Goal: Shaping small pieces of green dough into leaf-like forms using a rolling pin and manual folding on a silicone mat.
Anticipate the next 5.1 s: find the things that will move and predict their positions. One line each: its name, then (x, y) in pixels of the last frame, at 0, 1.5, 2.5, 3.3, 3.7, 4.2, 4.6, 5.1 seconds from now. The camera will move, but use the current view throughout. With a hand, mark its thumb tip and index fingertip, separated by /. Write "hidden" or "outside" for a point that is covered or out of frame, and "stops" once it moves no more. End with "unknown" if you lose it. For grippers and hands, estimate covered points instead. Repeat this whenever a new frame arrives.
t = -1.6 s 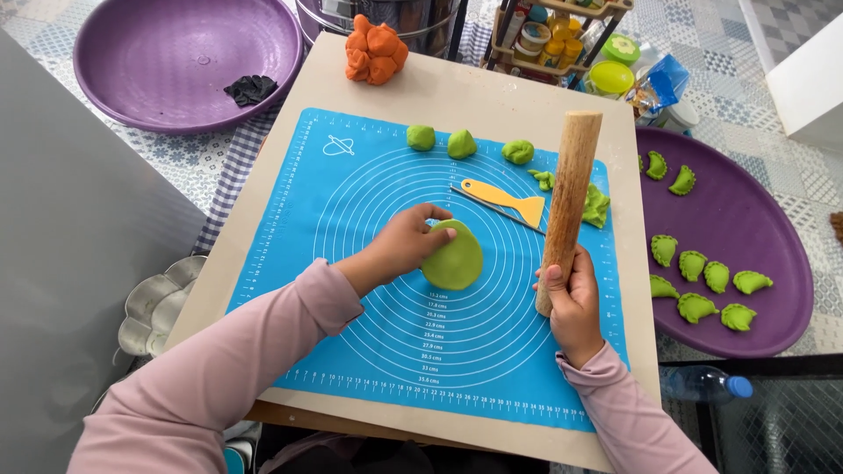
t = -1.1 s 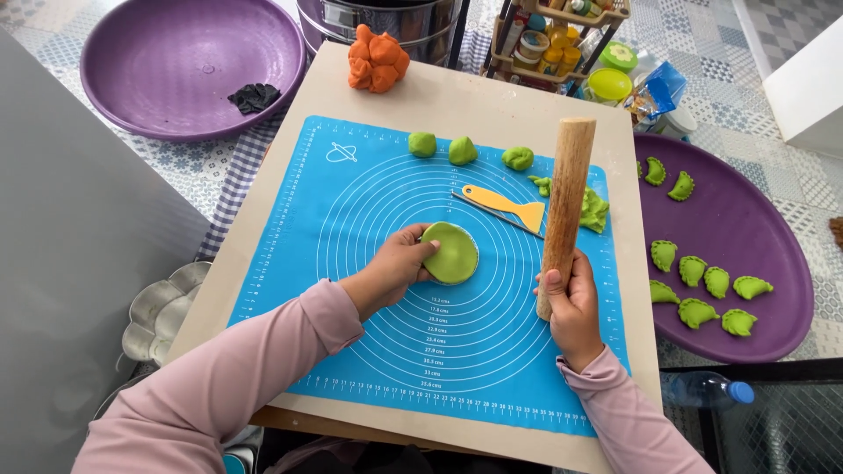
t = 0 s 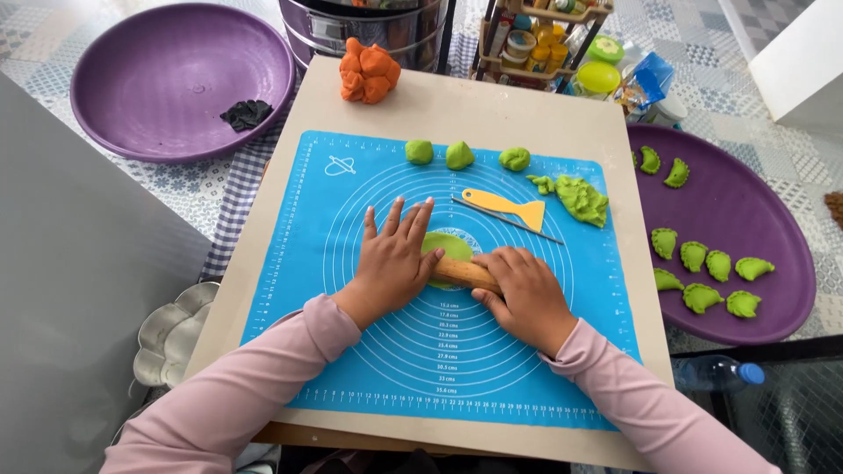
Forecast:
wooden rolling pin: (457, 271) (456, 261) (456, 235) (442, 290) (488, 256) (619, 197) (592, 197) (568, 203)
flat green dough disc: (445, 255) (445, 255) (445, 255) (445, 255) (446, 267) (461, 247) (454, 252) (455, 256)
left hand: (444, 248)/(433, 203) (455, 254)/(421, 202) (455, 190)/(417, 147) (444, 246)/(436, 222) (452, 243)/(458, 231) (449, 225)/(455, 222) (442, 240)/(447, 233) (438, 244)/(444, 236)
right hand: (472, 291)/(474, 260) (470, 250)/(485, 207) (475, 207)/(497, 157) (478, 310)/(472, 273) (520, 273)/(528, 250) (575, 254)/(587, 226) (560, 255)/(570, 228) (548, 257)/(559, 228)

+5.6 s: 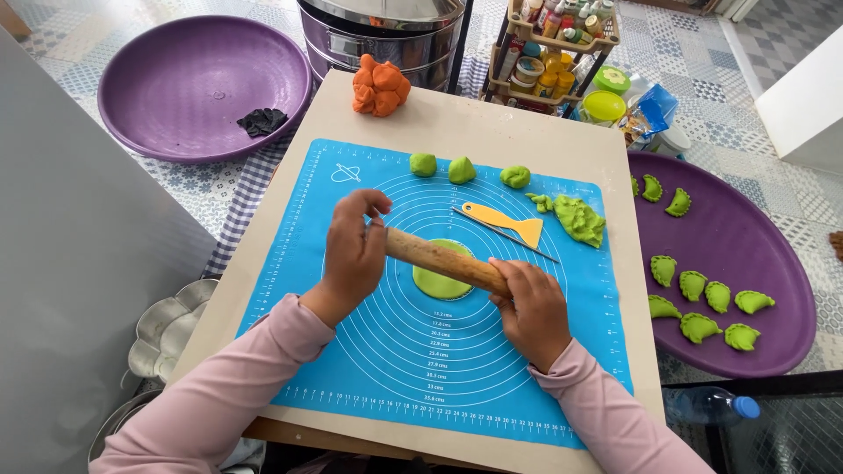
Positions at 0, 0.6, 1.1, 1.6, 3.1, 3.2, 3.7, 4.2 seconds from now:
wooden rolling pin: (450, 263) (451, 282) (454, 247) (452, 257) (548, 253) (549, 252) (551, 245) (543, 245)
left hand: (373, 225)/(391, 207) (427, 253)/(422, 227) (449, 196)/(423, 155) (449, 223)/(425, 179) (455, 253)/(457, 238) (455, 248)/(455, 244) (439, 229)/(453, 225) (436, 255)/(445, 237)
right hand: (490, 291)/(492, 262) (470, 303)/(475, 263) (480, 226)/(487, 192) (478, 245)/(488, 208) (571, 262)/(524, 280) (567, 260)/(523, 277) (571, 258)/(524, 266) (566, 253)/(519, 265)

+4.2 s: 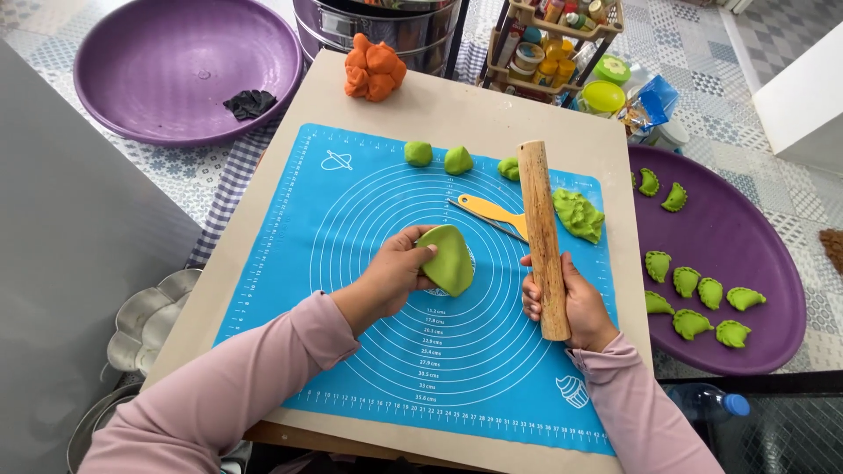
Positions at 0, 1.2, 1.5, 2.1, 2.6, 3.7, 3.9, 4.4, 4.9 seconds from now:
wooden rolling pin: (543, 241) (459, 285) (457, 284) (456, 276) (466, 248) (459, 274) (456, 283) stops
flat green dough disc: (447, 259) (448, 262) (448, 262) (448, 262) (448, 245) (451, 269) (457, 281) (463, 287) (466, 289)
left hand: (432, 249)/(442, 230) (444, 247)/(436, 204) (450, 255)/(438, 215) (454, 248)/(443, 201) (469, 187)/(446, 152) (473, 262)/(448, 217) (468, 296)/(454, 248) (444, 295)/(473, 263) (451, 300)/(475, 268)
right hand: (566, 250)/(518, 260) (471, 308)/(482, 279) (470, 303)/(478, 271) (476, 274)/(477, 240) (481, 214)/(499, 182) (480, 254)/(490, 218) (480, 279)/(486, 239) (476, 298)/(486, 244) (477, 306)/(492, 248)

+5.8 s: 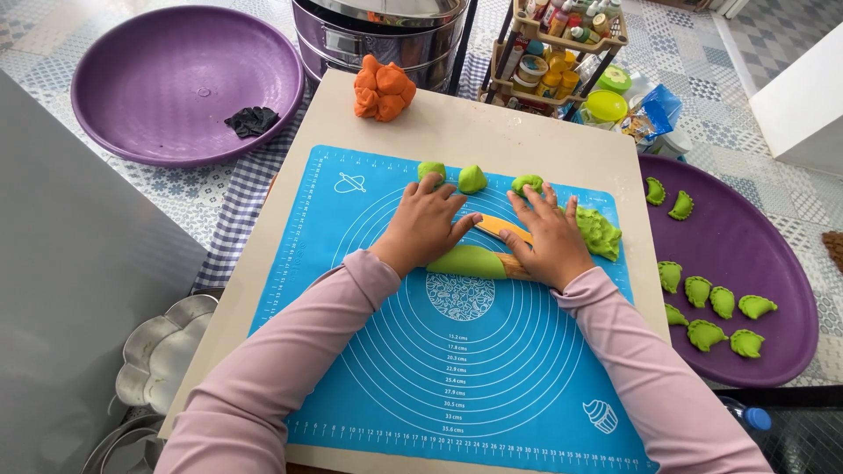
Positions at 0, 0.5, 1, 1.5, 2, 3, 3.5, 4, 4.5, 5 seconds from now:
wooden rolling pin: (479, 265) (479, 295) (483, 319) (493, 347) (600, 272) (473, 286) (477, 292) (474, 320) (476, 279) (476, 262)
flat green dough disc: (466, 262) (477, 282) (489, 306) (469, 269) (470, 282) (461, 301) stops
left hand: (478, 216)/(463, 202) (482, 286)/(480, 278) (496, 311)/(498, 306) (466, 228)/(476, 244) (468, 258)/(466, 255) (474, 247)/(458, 209) (472, 262)/(449, 222) (470, 327)/(449, 270) (479, 250)/(456, 200) (479, 207)/(451, 160)
right hand: (499, 231)/(508, 193) (504, 288)/(512, 238) (503, 334)/(522, 278) (543, 316)/(558, 293) (565, 298)/(643, 252) (481, 309)/(487, 273) (494, 274)/(508, 247) (495, 333)/(510, 285) (497, 246)/(511, 217) (500, 217)/(527, 184)

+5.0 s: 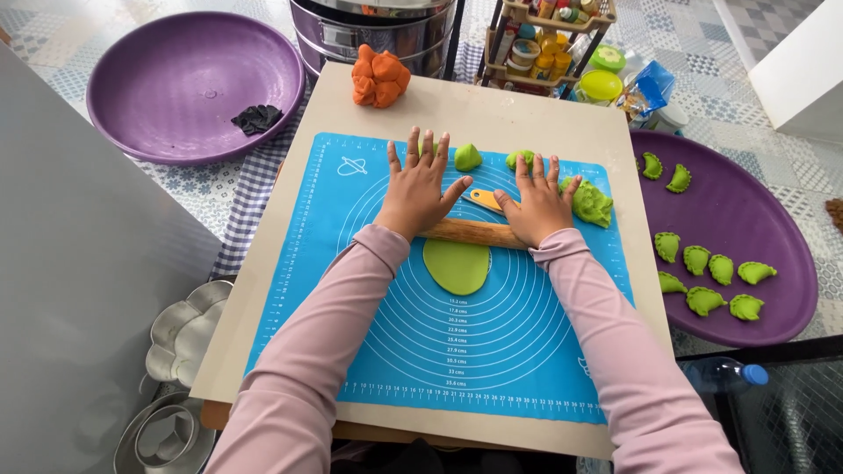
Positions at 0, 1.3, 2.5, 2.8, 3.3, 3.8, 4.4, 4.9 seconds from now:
wooden rolling pin: (474, 233) (544, 240) (576, 218) (570, 217) (560, 218) (492, 246) (454, 244) (452, 259)
flat green dough disc: (457, 261) (458, 265) (472, 262) (478, 260) (456, 249) (450, 255) stops
left hand: (473, 179)/(445, 137) (465, 237)/(464, 225) (446, 243)/(447, 235) (465, 247)/(465, 237) (437, 245)/(437, 228) (402, 197)/(408, 158) (431, 216)/(422, 183) (430, 244)/(417, 209)
right hand: (495, 189)/(520, 159) (569, 276)/(589, 251) (576, 270)/(594, 250) (574, 269)/(593, 249) (570, 269)/(587, 247) (527, 278)/(532, 247) (464, 200)/(469, 177) (464, 232)/(469, 204)

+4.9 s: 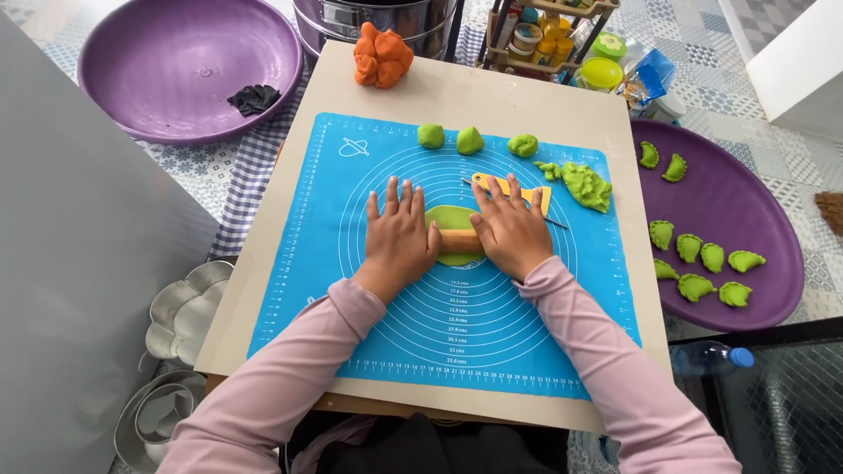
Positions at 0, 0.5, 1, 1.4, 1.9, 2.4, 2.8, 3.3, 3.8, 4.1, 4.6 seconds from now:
wooden rolling pin: (456, 241) (456, 267) (455, 228) (455, 220) (463, 260) (468, 241) (465, 236) (464, 208) (464, 241) (468, 265) (463, 217)
flat green dough disc: (453, 236) (453, 236) (459, 225) (459, 218) (457, 236) stops
left hand: (434, 225)/(421, 190) (438, 280)/(429, 231) (453, 196)/(426, 163) (459, 176)/(426, 146) (444, 276)/(448, 239) (447, 247)/(453, 227) (453, 246)/(446, 212) (461, 179)/(438, 141) (451, 257)/(438, 209) (443, 319)/(435, 261) (461, 198)/(435, 157)
right hand: (468, 214)/(472, 187) (478, 268)/(482, 229) (468, 193)/(479, 162) (473, 174)/(484, 143) (482, 272)/(486, 221) (496, 257)/(491, 225) (485, 241)/(483, 206) (479, 179)/(479, 149) (484, 253)/(492, 207) (483, 310)/(490, 259) (481, 199)/(490, 165)

